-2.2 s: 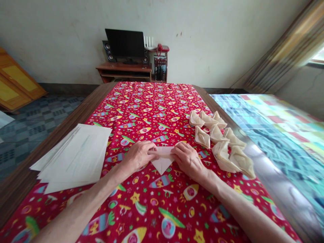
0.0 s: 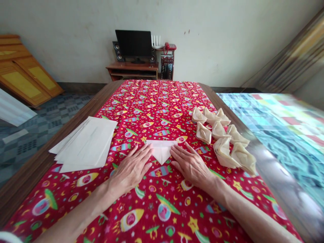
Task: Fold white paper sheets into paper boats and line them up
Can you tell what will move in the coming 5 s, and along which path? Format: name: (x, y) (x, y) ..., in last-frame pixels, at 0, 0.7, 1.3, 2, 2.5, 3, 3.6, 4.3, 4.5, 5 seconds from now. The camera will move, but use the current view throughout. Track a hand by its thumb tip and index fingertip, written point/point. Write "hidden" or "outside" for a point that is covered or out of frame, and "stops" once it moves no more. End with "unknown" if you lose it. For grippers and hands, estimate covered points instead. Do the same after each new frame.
folded white paper sheet: (161, 150) (162, 150) (163, 151) (161, 143) (162, 147) (162, 145) stops
left hand: (150, 164)/(155, 151) (157, 150)/(156, 136) (155, 150)/(159, 140) (151, 141)/(154, 144) (150, 153)/(154, 152) (151, 145)/(147, 148) (150, 144)/(148, 146) (165, 163)/(171, 150) (166, 163)/(172, 151) (153, 160)/(160, 149)
right hand: (173, 162)/(168, 152) (172, 148)/(173, 144) (172, 149)/(170, 143) (172, 146)/(172, 148) (173, 153)/(172, 156) (175, 148)/(179, 154) (175, 147)/(180, 152) (176, 147)/(177, 145) (173, 154)/(164, 146) (180, 160)/(168, 151)

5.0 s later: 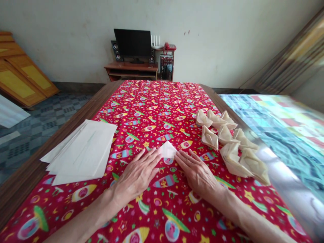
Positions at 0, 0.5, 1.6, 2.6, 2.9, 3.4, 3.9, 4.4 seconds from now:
left hand: (156, 169)/(165, 156) (151, 163)/(157, 152) (161, 153)/(164, 150) (161, 154)/(164, 149) (161, 154)/(164, 148) (162, 154)/(163, 148) (161, 152)/(163, 151) (161, 154)/(162, 155)
right hand: (186, 168)/(173, 157) (180, 164)/(173, 160) (174, 157)/(171, 157) (171, 158)/(173, 158) (171, 156)/(173, 156) (173, 157)/(170, 153) (173, 155)/(171, 156) (176, 155)/(174, 157)

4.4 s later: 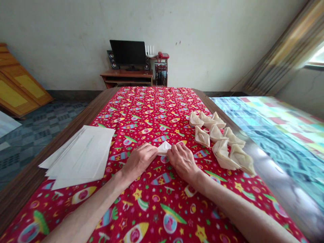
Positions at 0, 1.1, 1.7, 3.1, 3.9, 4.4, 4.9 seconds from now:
folded white paper sheet: (164, 149) (159, 150) (161, 157) (162, 161) stops
left hand: (157, 153)/(159, 155) (160, 155)/(165, 144) (156, 152)/(164, 147) (157, 166)/(157, 167) (154, 160)/(152, 163) (155, 158)/(151, 162) (156, 168)/(166, 161)
right hand: (172, 154)/(171, 156) (165, 154)/(164, 150) (169, 155)/(164, 150) (171, 163)/(165, 159) (171, 160)/(171, 163) (171, 160)/(174, 162) (172, 159)/(174, 160)

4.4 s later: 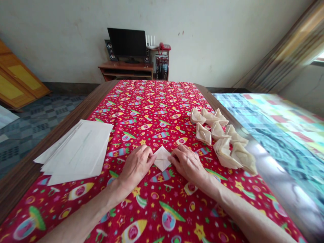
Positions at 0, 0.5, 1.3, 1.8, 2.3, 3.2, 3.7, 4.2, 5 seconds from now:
folded white paper sheet: (162, 159) (163, 159) (162, 159) (162, 158) (167, 149) (161, 153) (161, 153) (162, 154) (160, 150)
left hand: (155, 155)/(151, 159) (155, 165)/(166, 158) (140, 167)/(154, 160) (156, 154)/(152, 158) (161, 154)/(162, 143) (158, 158)/(162, 157) (157, 156)/(158, 159) (159, 163)/(159, 160) (155, 158)/(159, 158)
right hand: (171, 157)/(174, 159) (171, 156)/(174, 157) (176, 165)/(171, 161) (167, 164)/(168, 162) (174, 149)/(173, 147) (169, 161)/(161, 161) (169, 164)/(158, 162) (175, 162)/(165, 165) (166, 158)/(162, 156)

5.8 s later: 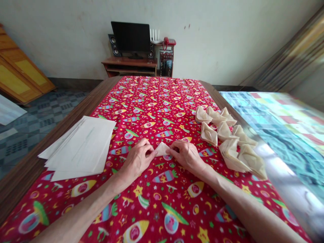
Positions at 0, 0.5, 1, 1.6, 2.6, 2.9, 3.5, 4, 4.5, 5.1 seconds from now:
left hand: (156, 151)/(152, 155) (157, 158)/(168, 152) (154, 163)/(168, 153) (144, 165)/(158, 155) (160, 150)/(160, 137) (157, 146)/(154, 128) (157, 157)/(159, 158) (155, 156)/(155, 158) (157, 153)/(154, 156) (153, 155)/(149, 157)
right hand: (168, 151)/(172, 152) (169, 149)/(173, 152) (170, 150)/(170, 148) (178, 161)/(170, 155) (166, 152)/(165, 153) (164, 148)/(164, 149) (171, 156)/(170, 157) (168, 155)/(167, 155) (166, 154)/(168, 153) (169, 154)/(171, 155)

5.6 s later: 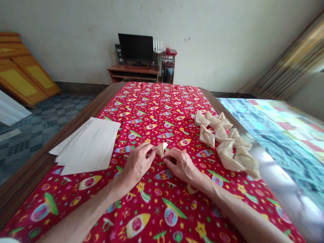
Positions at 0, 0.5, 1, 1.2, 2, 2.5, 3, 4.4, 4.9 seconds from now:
left hand: (154, 149)/(154, 152) (159, 155)/(160, 156) (157, 154)/(156, 156) (155, 154)/(154, 156) (156, 150)/(154, 151) (162, 147)/(161, 149) (161, 144)/(160, 147) (166, 167)/(171, 151) (155, 162)/(161, 151)
right hand: (165, 159)/(164, 161) (169, 154)/(167, 156) (169, 153)/(169, 154) (168, 152)/(169, 154) (169, 153)/(171, 154) (168, 152)/(168, 148) (171, 150)/(169, 152) (177, 147)/(178, 149) (178, 147)/(178, 150)

